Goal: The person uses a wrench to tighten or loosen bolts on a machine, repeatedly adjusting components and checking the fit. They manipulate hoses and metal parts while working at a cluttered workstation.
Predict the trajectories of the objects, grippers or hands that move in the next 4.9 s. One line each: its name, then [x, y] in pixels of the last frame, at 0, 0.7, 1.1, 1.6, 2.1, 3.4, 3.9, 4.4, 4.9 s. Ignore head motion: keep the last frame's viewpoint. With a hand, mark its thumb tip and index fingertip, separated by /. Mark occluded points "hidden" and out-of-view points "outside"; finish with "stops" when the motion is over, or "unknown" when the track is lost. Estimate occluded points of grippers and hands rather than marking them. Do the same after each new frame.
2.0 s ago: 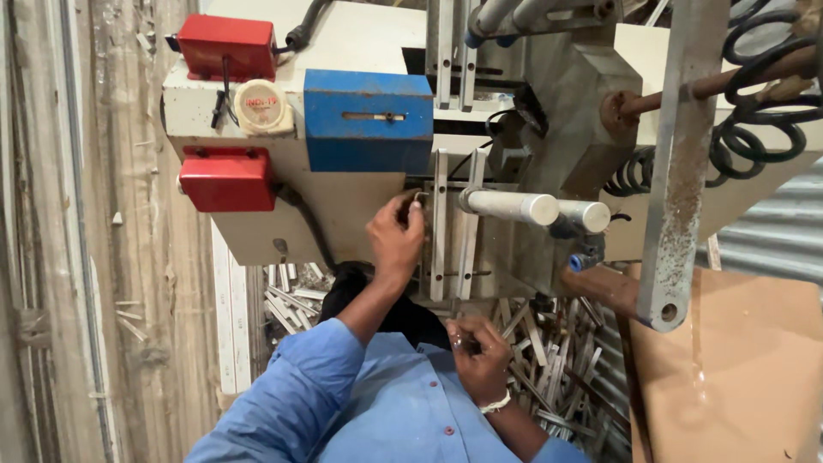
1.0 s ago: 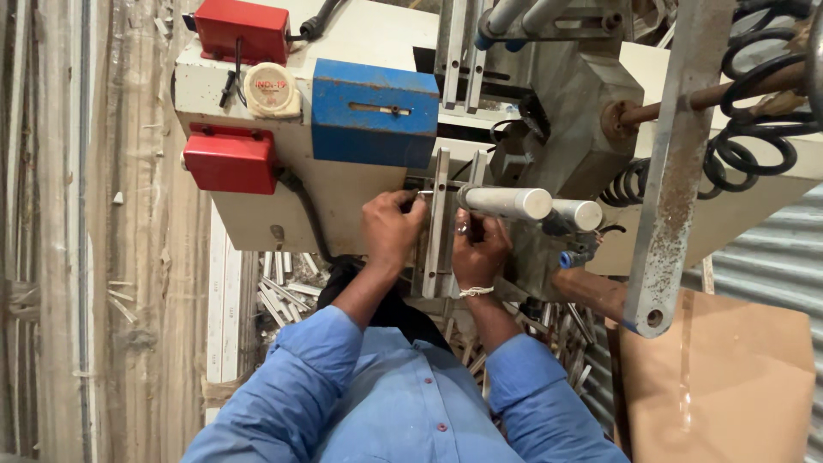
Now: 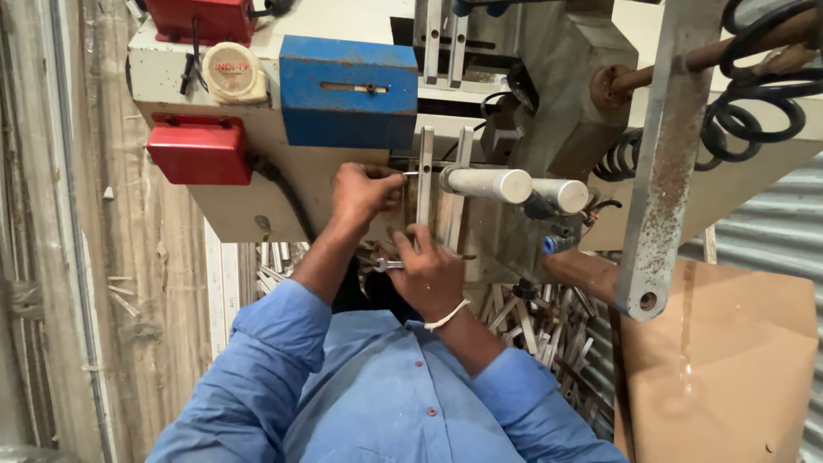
L-shaped metal hex key: [405, 190] [406, 188] [404, 185] [397, 188] hidden [387, 294] [365, 284] [226, 316] [215, 294]
small steel wrench: [390, 265] [389, 254] [388, 257] [405, 329] [410, 332] [439, 339] [447, 334] [411, 311] hidden
left hand: [401, 176]/[398, 177] [403, 172]/[395, 169] [405, 174]/[395, 170] [391, 178]/[386, 177] [398, 176]/[384, 175] [386, 268]/[383, 264] [359, 266]/[359, 267] [244, 305]/[234, 301] [243, 292]/[224, 280]
right hand: [390, 256]/[397, 230] [391, 244]/[400, 226] [395, 246]/[396, 226] [394, 308]/[406, 292] [399, 312]/[411, 300] [429, 315]/[441, 308] [431, 318]/[446, 313] [416, 315]/[420, 307] [473, 269]/[461, 284]

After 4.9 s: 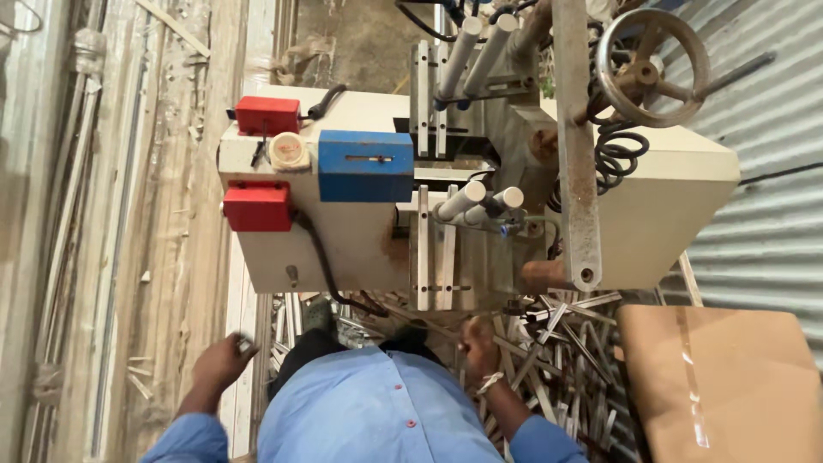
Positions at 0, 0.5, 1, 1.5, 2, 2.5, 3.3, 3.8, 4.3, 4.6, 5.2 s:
L-shaped metal hex key: [244, 345] hidden hidden hidden hidden hidden hidden hidden [361, 302] [379, 290] [383, 289]
left hand: [269, 342]/[252, 333] [304, 346]/[296, 344] [335, 344]/[322, 340] [318, 355]/[308, 350] [309, 341]/[299, 342] [308, 329]/[300, 329] [314, 340]/[303, 340] [316, 339]/[305, 339] [385, 297]/[388, 297] [406, 288]/[408, 287] [411, 285]/[412, 279]
right hand: [471, 308]/[462, 324] [478, 291]/[470, 309] [479, 285]/[472, 311] [482, 287]/[474, 302] [480, 287]/[472, 303] [482, 289]/[472, 302] [480, 288]/[472, 300] [475, 290]/[466, 285] [478, 287]/[470, 292] [480, 288]/[466, 296] [481, 288]/[465, 299]

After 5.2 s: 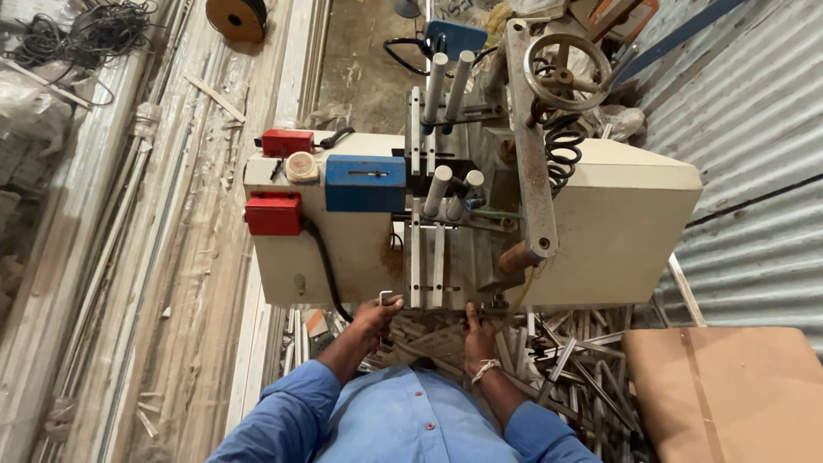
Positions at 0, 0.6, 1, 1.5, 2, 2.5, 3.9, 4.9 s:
L-shaped metal hex key: [382, 297] [381, 297] [382, 298] [390, 322] [376, 304] [413, 327] [384, 305] [341, 299]
left hand: [408, 293]/[410, 290] [407, 294]/[409, 291] [405, 295]/[406, 293] [394, 321]/[401, 332] [388, 317]/[393, 320] [414, 327]/[419, 344] [400, 315]/[405, 324] [352, 306]/[362, 317]
right hand: [470, 292]/[458, 306] [470, 293]/[459, 309] [471, 294]/[461, 309] [469, 296]/[462, 315] [466, 303]/[465, 307] [469, 300]/[464, 315] [465, 307]/[464, 294] [427, 295]/[443, 275]

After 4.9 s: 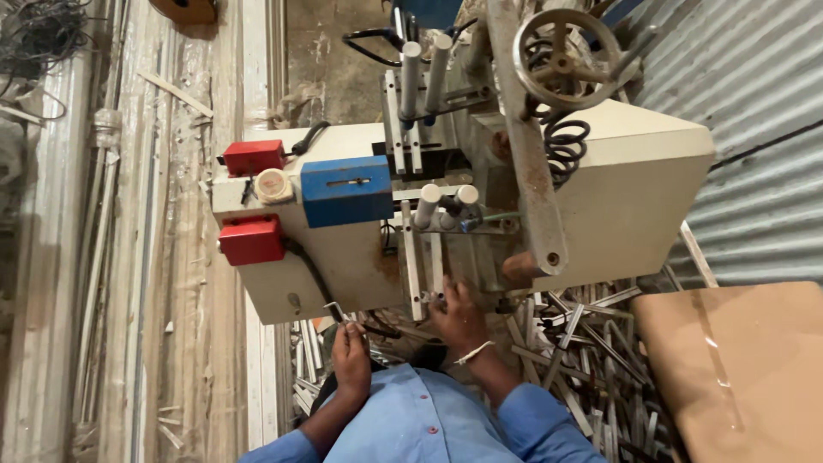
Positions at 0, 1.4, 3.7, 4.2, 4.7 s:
small steel wrench: [438, 301] [463, 305] hidden hidden hidden
left hand: [350, 318]/[363, 328] [353, 333]/[365, 321] [300, 310]/[319, 290] [197, 314]/[203, 297] [257, 346]/[256, 338]
right hand: [428, 297]/[443, 272] [457, 311]/[469, 310] unknown

